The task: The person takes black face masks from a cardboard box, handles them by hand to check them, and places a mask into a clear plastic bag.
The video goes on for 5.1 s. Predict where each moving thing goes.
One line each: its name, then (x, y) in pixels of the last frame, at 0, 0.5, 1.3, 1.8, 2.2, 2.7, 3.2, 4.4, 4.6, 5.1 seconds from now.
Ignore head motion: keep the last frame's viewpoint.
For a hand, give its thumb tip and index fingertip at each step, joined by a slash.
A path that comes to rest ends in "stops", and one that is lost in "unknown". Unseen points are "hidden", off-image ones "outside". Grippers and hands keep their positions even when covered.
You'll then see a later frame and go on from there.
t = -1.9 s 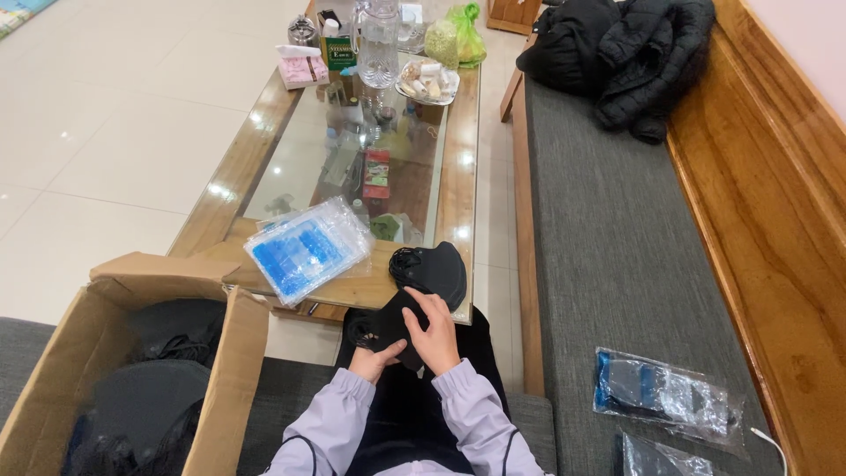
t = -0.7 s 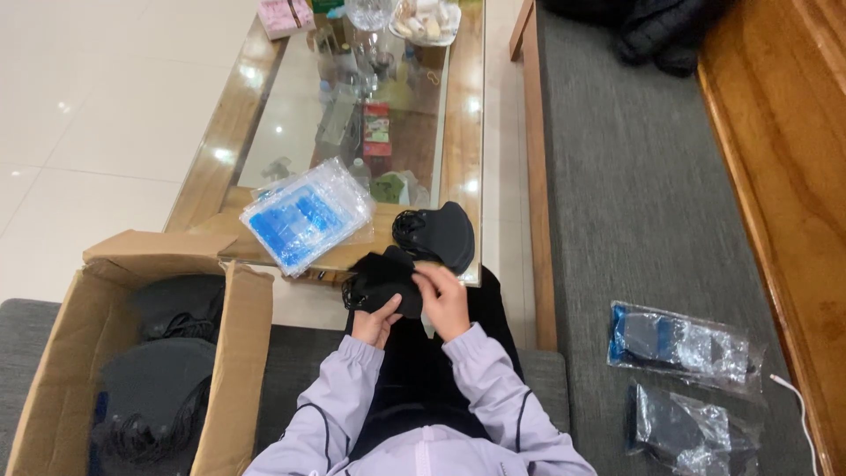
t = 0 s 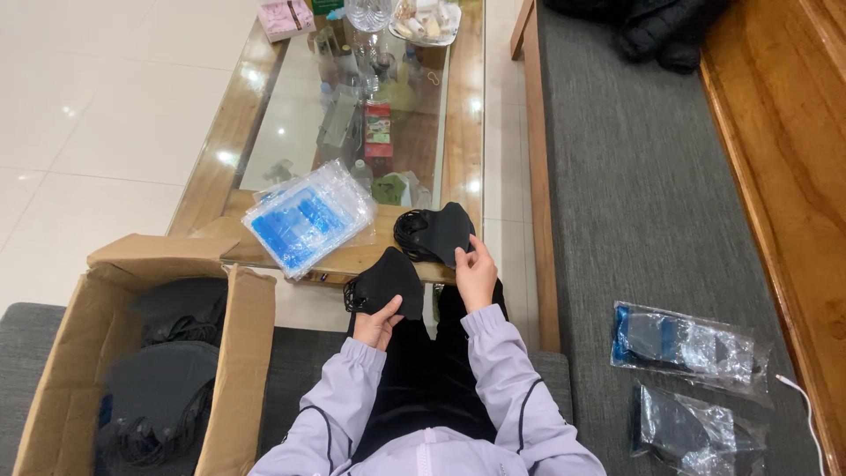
small bunch of black face masks: (386, 284) (388, 285) (391, 285) (395, 289) (400, 299) (392, 296) stops
black face mask: hidden hidden hidden hidden hidden hidden (408, 275) (433, 239) (432, 239) (431, 248)
left hand: (402, 296)/(389, 282) (405, 298)/(392, 282) (406, 296)/(390, 281) (411, 300)/(396, 284) (424, 309)/(411, 298) (418, 304)/(404, 292) (417, 306)/(398, 285) stops
right hand: (461, 249)/(470, 236) (442, 260)/(450, 235) (429, 265)/(437, 237) (418, 286)/(420, 258) (423, 278)/(418, 259) (411, 290)/(416, 288) (415, 301)/(415, 288) (453, 247)/(468, 232) (450, 250)/(467, 231) (449, 263)/(452, 248)

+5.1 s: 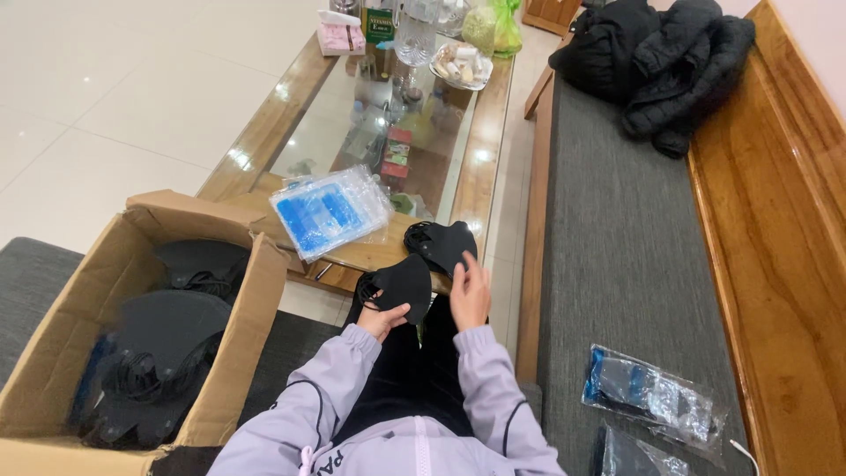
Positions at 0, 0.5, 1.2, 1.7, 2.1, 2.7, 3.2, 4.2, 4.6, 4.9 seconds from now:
black face mask: hidden hidden (405, 278) (408, 277) (428, 254) (441, 250) stops
right hand: (458, 268)/(462, 256) (419, 305)/(430, 281) (409, 307)/(408, 295) (420, 301)/(419, 294) (444, 276)/(446, 270) (457, 270)/(467, 262) (442, 275)/(452, 252) (413, 290)/(427, 264) (419, 291)/(419, 268) (414, 292)/(414, 282)

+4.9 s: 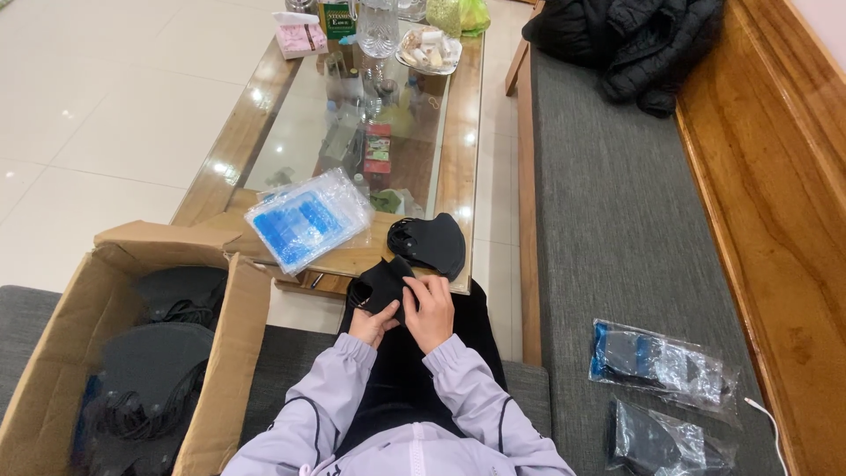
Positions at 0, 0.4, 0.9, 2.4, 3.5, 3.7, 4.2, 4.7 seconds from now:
small bunch of black face masks: (378, 287) (373, 288) (378, 284) (381, 283) (383, 283) (380, 284) (432, 241) hidden
black face mask: (397, 274) (392, 273) (430, 235) (433, 238) (436, 243) (436, 243) hidden hidden
right hand: (405, 287)/(404, 278) (405, 293)/(401, 288) (443, 257)/(448, 251) (441, 266)/(443, 253) (405, 288)/(407, 283) (402, 290)/(405, 287) (452, 252)/(455, 250) (448, 252)/(472, 238)

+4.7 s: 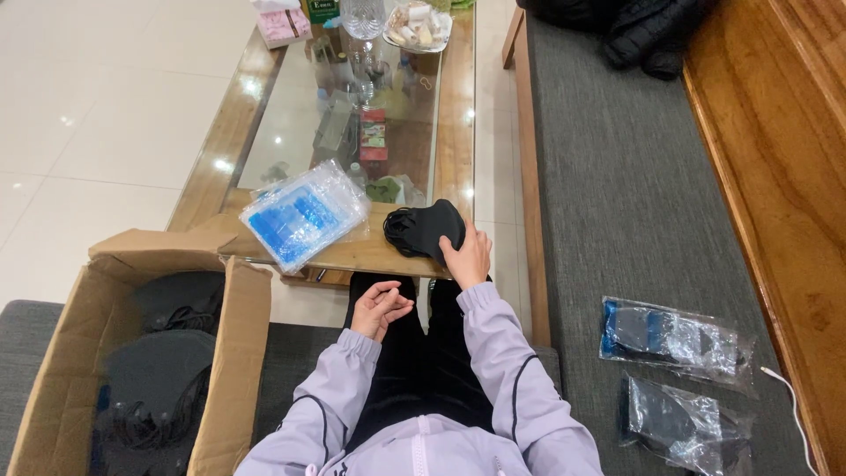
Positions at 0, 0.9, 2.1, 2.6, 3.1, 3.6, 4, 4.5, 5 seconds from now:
stack of black face masks: (426, 230) (424, 235) (424, 239) (424, 237) (427, 240) (426, 239) (427, 243) (429, 246) (411, 280)
left hand: (397, 290)/(398, 283) (411, 244)/(399, 198) (419, 253)/(426, 221) (419, 255)/(424, 221) (416, 256)/(432, 221) (413, 256)/(431, 219) (410, 258)/(432, 219) (411, 261)/(433, 220) (417, 273)/(382, 243)
right hand: (442, 237)/(466, 221) (427, 252)/(450, 232) (434, 258)/(440, 234) (432, 255)/(445, 220) (440, 257)/(447, 229) (439, 258)/(442, 233) (438, 259)/(440, 233) (435, 261)/(442, 238) (415, 285)/(420, 267)

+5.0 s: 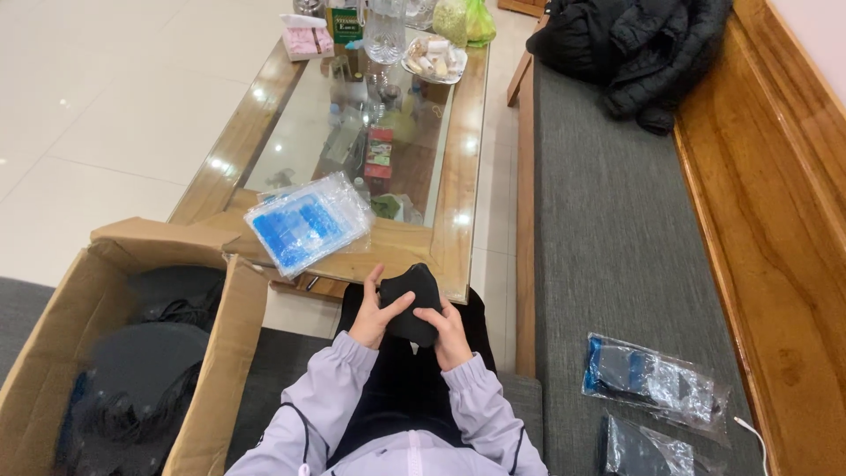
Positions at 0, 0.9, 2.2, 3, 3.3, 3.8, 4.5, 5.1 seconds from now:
stack of black face masks: (410, 303) (419, 296) (435, 280) (434, 283) (434, 283) (438, 282) (428, 291) (423, 287)
clear plastic bag with blue print: hidden (305, 223) (381, 256) (385, 248) (387, 241) (406, 261) (358, 271) (357, 273)
left hand: (415, 296)/(382, 263) (357, 258)/(338, 223) (403, 283)/(399, 279) (405, 277)/(403, 275) (412, 280)/(413, 272) (427, 301)/(437, 284) (401, 291)/(391, 273) (388, 291)/(381, 285)
right hand: (412, 309)/(418, 291) (422, 297)/(428, 291) (435, 285)/(453, 271) (428, 286)/(443, 272) (424, 290)/(438, 269) (436, 277)/(445, 268) (429, 280)/(440, 278) (424, 278)/(432, 276)

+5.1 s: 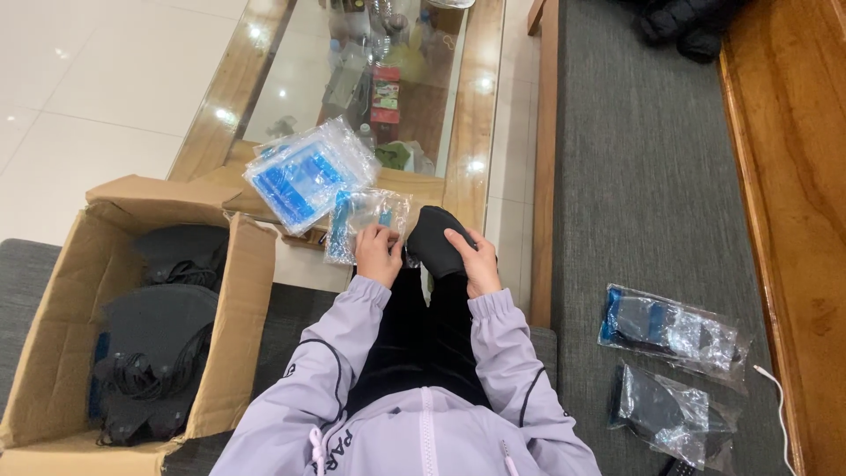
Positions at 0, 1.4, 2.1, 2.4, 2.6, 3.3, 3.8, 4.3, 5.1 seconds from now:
stack of black face masks: (439, 241) (444, 241) (427, 249) (415, 238) (415, 235) (419, 262) (419, 260) (412, 237) (444, 227)
clear plastic bag with blue print: (369, 226) (407, 217) (413, 231) (405, 230) (411, 233) (419, 263) (419, 260) (412, 237) (444, 225)
left hand: (402, 244)/(395, 238) (435, 251)/(433, 240) (434, 258)/(423, 236) (429, 252)/(419, 234) (436, 260)/(426, 242) (411, 259)/(407, 241) (416, 261)/(409, 240) (417, 243)/(408, 221) (439, 233)/(443, 197)
right hand: (439, 230)/(448, 228) (443, 231)/(450, 226) (448, 229)/(444, 225) (434, 249)/(442, 220) (438, 245)/(448, 219) (442, 252)/(450, 228) (439, 250)/(446, 233) (418, 249)/(452, 219) (446, 236)/(468, 194)

